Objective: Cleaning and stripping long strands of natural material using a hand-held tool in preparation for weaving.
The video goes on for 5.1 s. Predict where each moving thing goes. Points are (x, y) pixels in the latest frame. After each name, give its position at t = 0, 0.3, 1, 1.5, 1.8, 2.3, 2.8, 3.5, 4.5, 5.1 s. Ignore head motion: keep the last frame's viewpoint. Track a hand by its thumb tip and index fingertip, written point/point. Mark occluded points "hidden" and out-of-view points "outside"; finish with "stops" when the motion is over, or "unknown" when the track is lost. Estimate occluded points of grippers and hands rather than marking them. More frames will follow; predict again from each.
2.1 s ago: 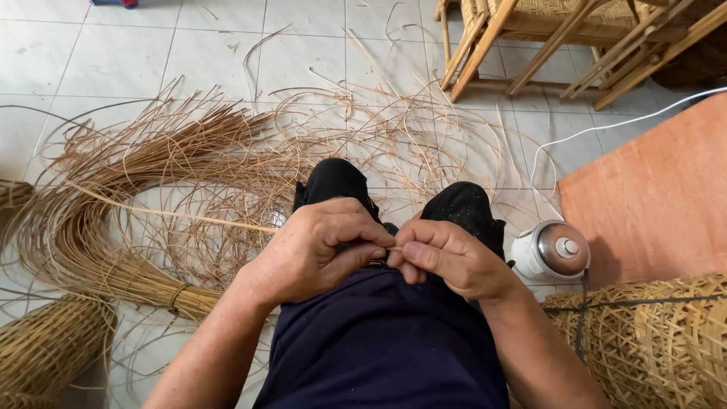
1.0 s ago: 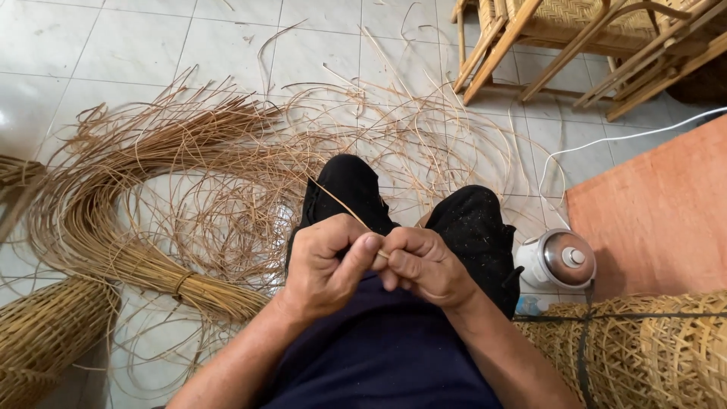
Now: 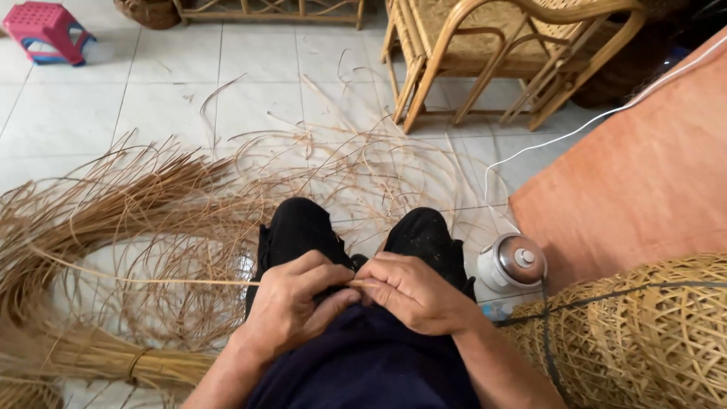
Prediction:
long thin rattan strand: (244, 283) (334, 290) (335, 269) (247, 277) (252, 285) (259, 279) (269, 285) (349, 258) (265, 279) (274, 270)
knife with black handle: hidden hidden (423, 309) (423, 309) (428, 305) (405, 296) (402, 304) (374, 283) hidden hidden
left hand: (354, 296)/(351, 281) (313, 267)/(320, 273) (306, 270)/(298, 223) (340, 273)/(342, 269) (348, 269)/(360, 259) (362, 256)/(363, 260) (364, 259)/(366, 262) (334, 256)/(336, 264) (376, 323)/(369, 317) (384, 299)/(388, 293)
right hand: (364, 288)/(363, 297) (363, 297)/(360, 310) (398, 267)/(392, 281) (444, 323)/(448, 296) (465, 352)/(456, 315) (423, 330)/(411, 291) (411, 323)/(399, 292) (401, 332)/(384, 306) (392, 319)/(384, 320) (417, 304)/(406, 316)

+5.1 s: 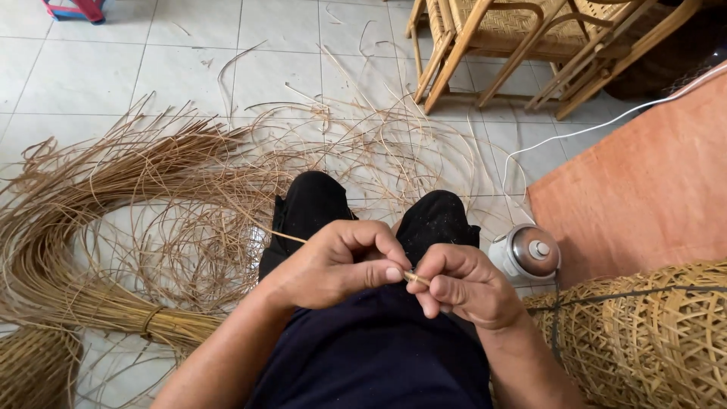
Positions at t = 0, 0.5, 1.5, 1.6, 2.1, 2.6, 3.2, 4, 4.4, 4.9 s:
long thin rattan strand: (290, 237) (285, 238) (280, 279) (291, 275) (283, 291) (282, 298) (382, 282) (294, 239) (321, 217) (320, 235)
left hand: (401, 275)/(405, 269) (402, 271)/(408, 264) (390, 297)/(399, 294) (397, 300)/(398, 295) (401, 293)/(392, 289) (405, 303)/(395, 301) (375, 298)/(360, 307) (408, 283)/(401, 276) (385, 269)/(385, 263) (386, 279)/(387, 275)
right hand: (431, 284)/(419, 294) (409, 262)/(431, 229) (402, 290)/(405, 282) (404, 289)/(407, 281) (407, 282)/(421, 289) (404, 279)/(426, 302) (491, 237)/(475, 262) (422, 279)/(410, 294) (414, 277)/(393, 283) (402, 278)/(387, 283)

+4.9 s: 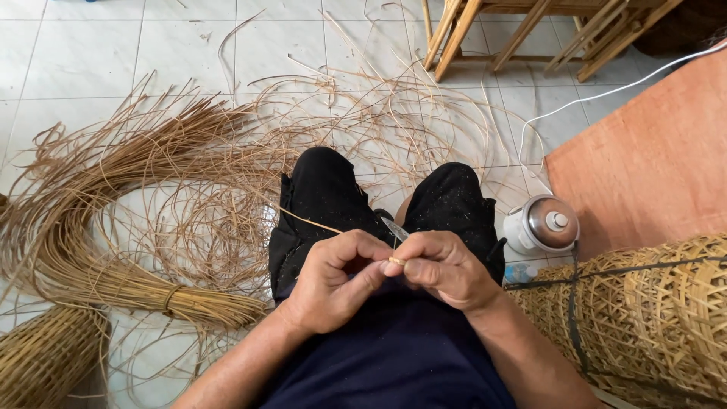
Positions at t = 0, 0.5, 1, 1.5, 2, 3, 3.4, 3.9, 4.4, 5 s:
long thin rattan strand: (318, 225) (340, 212) (380, 248) (282, 224) (296, 219) (262, 243) (262, 251) (270, 234) (290, 231) (278, 248)
left hand: (388, 268)/(390, 264) (374, 256)/(380, 272) (346, 220)/(372, 232) (389, 220)/(377, 227) (424, 241)/(411, 233) (362, 232)/(355, 244) (363, 216)/(362, 241) (370, 213)/(371, 231) (407, 241)/(396, 232) (395, 268)/(370, 251)
right hand: (405, 267)/(390, 272) (390, 270)/(374, 276) (416, 259)/(397, 262) (403, 248)/(397, 258) (419, 238)/(409, 255) (410, 249)/(392, 258) (399, 240)/(385, 239) (390, 248)/(386, 243) (411, 225)/(403, 245) (398, 246)/(388, 254)

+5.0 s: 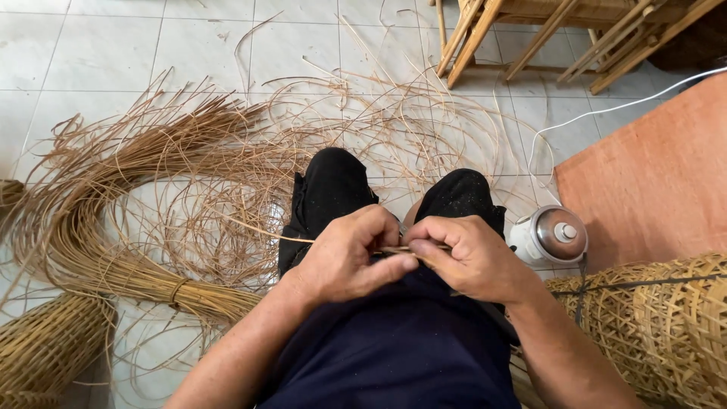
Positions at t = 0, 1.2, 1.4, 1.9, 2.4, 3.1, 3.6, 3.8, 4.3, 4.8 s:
long thin rattan strand: (295, 240) (274, 209) (294, 186) (333, 153) (446, 182) (417, 102) (508, 193) (514, 204) (421, 204) (437, 210)
left hand: (411, 265)/(386, 248) (384, 196)/(370, 199) (408, 185)/(402, 185) (495, 141)/(479, 137) (450, 94)/(443, 116) (222, 54)/(214, 59) (460, 220)/(439, 142) (500, 222)/(495, 182) (397, 159)/(398, 171) (427, 189)/(412, 202)
right hand: (414, 243)/(404, 251) (420, 248)/(419, 221) (426, 231)/(418, 232) (487, 183)/(485, 185) (486, 194)/(484, 169) (633, 179)/(606, 170) (476, 203)/(467, 206) (457, 217)/(455, 234) (458, 214)/(452, 234) (475, 219)/(451, 224)

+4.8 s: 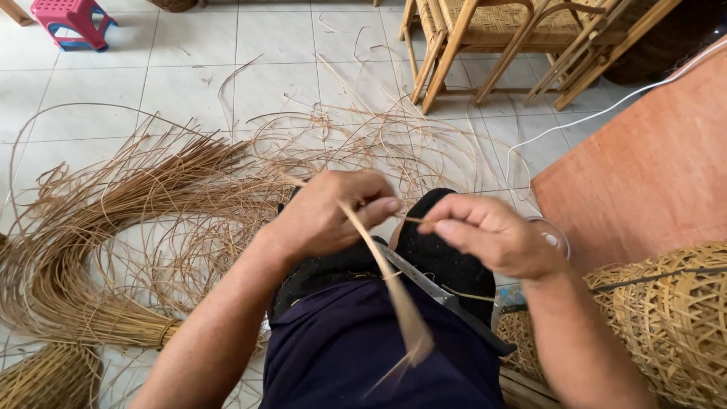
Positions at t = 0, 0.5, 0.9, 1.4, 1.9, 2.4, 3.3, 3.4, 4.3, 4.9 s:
long thin rattan strand: (409, 219) (375, 203) (405, 230) (404, 217) (396, 190) (419, 201) (370, 196) (361, 189) (403, 260) (403, 251)
knife with black handle: (446, 299) (446, 299) (446, 299) (434, 287) (451, 278) (427, 249) (423, 263) (437, 280) (411, 278) (411, 278)
left hand: (396, 200)/(385, 213) (273, 199)/(273, 200) (374, 247)/(378, 242) (377, 233)/(380, 234) (366, 213)/(366, 217) (385, 222)/(381, 227) (356, 205)/(352, 211) (346, 201)/(347, 201) (390, 264)/(395, 264) (393, 261)/(407, 255)
right hand: (445, 225)/(424, 232) (492, 221)/(479, 219) (449, 226)/(441, 228) (450, 310)/(448, 283) (482, 318)/(464, 293) (444, 286)/(426, 259) (453, 306)/(437, 284) (461, 313)/(457, 290) (424, 262)/(411, 273) (417, 245)/(412, 242)

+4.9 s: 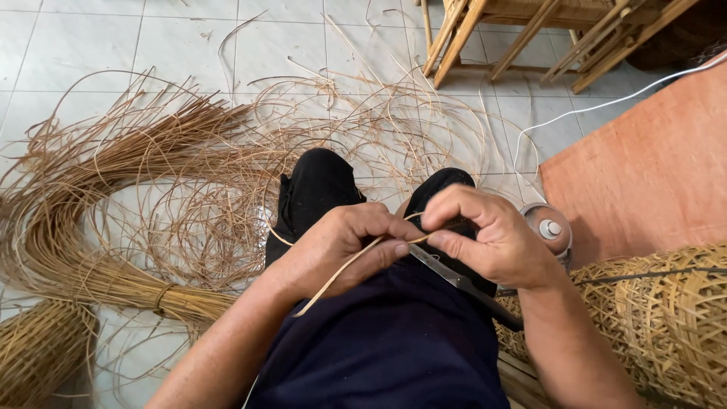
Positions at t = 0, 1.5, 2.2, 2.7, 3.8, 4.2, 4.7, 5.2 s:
long thin rattan strand: (416, 240) (408, 250) (402, 265) (353, 229) (420, 231) (413, 223) (433, 226) (420, 215)
left hand: (406, 251)/(420, 245) (394, 257)/(407, 254) (366, 272)/(382, 272) (328, 103)/(329, 88) (410, 244)/(418, 218) (412, 228)/(412, 225) (428, 222)/(407, 225) (404, 192)/(401, 200)
right hand: (430, 235)/(425, 231) (425, 230)/(432, 243) (479, 222)/(472, 217) (428, 262)/(416, 267) (434, 241)/(419, 242) (423, 241)/(402, 243) (441, 239)/(425, 239) (443, 220)/(433, 226)

